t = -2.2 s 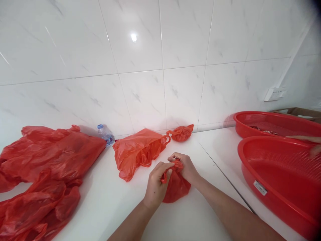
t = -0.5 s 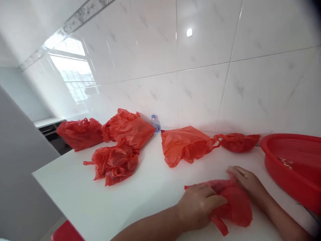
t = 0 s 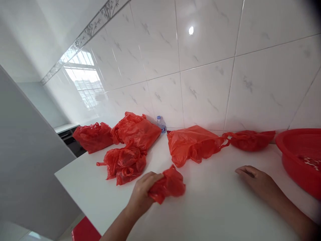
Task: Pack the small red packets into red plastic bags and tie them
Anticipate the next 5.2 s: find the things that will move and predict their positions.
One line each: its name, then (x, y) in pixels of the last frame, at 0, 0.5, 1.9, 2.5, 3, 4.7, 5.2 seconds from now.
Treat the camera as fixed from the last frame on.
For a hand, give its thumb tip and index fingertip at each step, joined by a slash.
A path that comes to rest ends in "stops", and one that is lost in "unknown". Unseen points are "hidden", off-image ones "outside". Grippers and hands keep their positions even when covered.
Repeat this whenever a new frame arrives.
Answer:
small knotted red plastic bag: (169, 185) (128, 155) (125, 150) stops
thin red plastic bag with handles: (193, 144) (193, 144) (197, 147) (194, 147) (206, 156) (250, 197) (216, 177)
left hand: (161, 187)/(165, 177) (131, 154)/(123, 143) (188, 157)/(183, 146) (184, 154)/(187, 151) (176, 154)/(179, 152) outside/(232, 238) (199, 165)/(195, 155)
right hand: (238, 172)/(238, 174) (238, 172)/(237, 174) (211, 171)/(203, 170) (215, 176)/(214, 161) (246, 181)/(238, 181) unknown

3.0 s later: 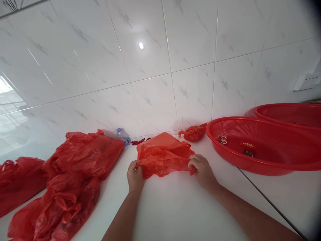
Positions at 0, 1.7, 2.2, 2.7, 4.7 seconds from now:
thin red plastic bag with handles: (165, 159) (188, 186) (174, 176) (168, 177) (175, 172)
left hand: (141, 167)/(144, 163) outside/(190, 227) (154, 174)/(150, 165) (156, 174)/(158, 172) (157, 176)/(159, 175)

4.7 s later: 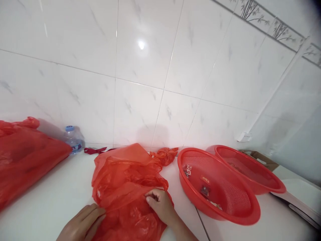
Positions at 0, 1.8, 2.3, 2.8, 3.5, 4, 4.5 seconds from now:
thin red plastic bag with handles: (131, 213) hidden (136, 225) (142, 224) (138, 230) (139, 227) (140, 226)
bunch of red patterned and white floral packets: (188, 171) (188, 171) (204, 197) outside (148, 221) (150, 218) (150, 218)
right hand: (149, 198)/(145, 199) outside/(228, 209) unknown

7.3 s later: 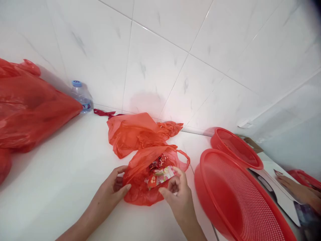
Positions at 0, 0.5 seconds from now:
left hand: (131, 181)/(130, 169) (132, 188)/(128, 167)
right hand: (167, 183)/(175, 171) (180, 176)/(192, 168)

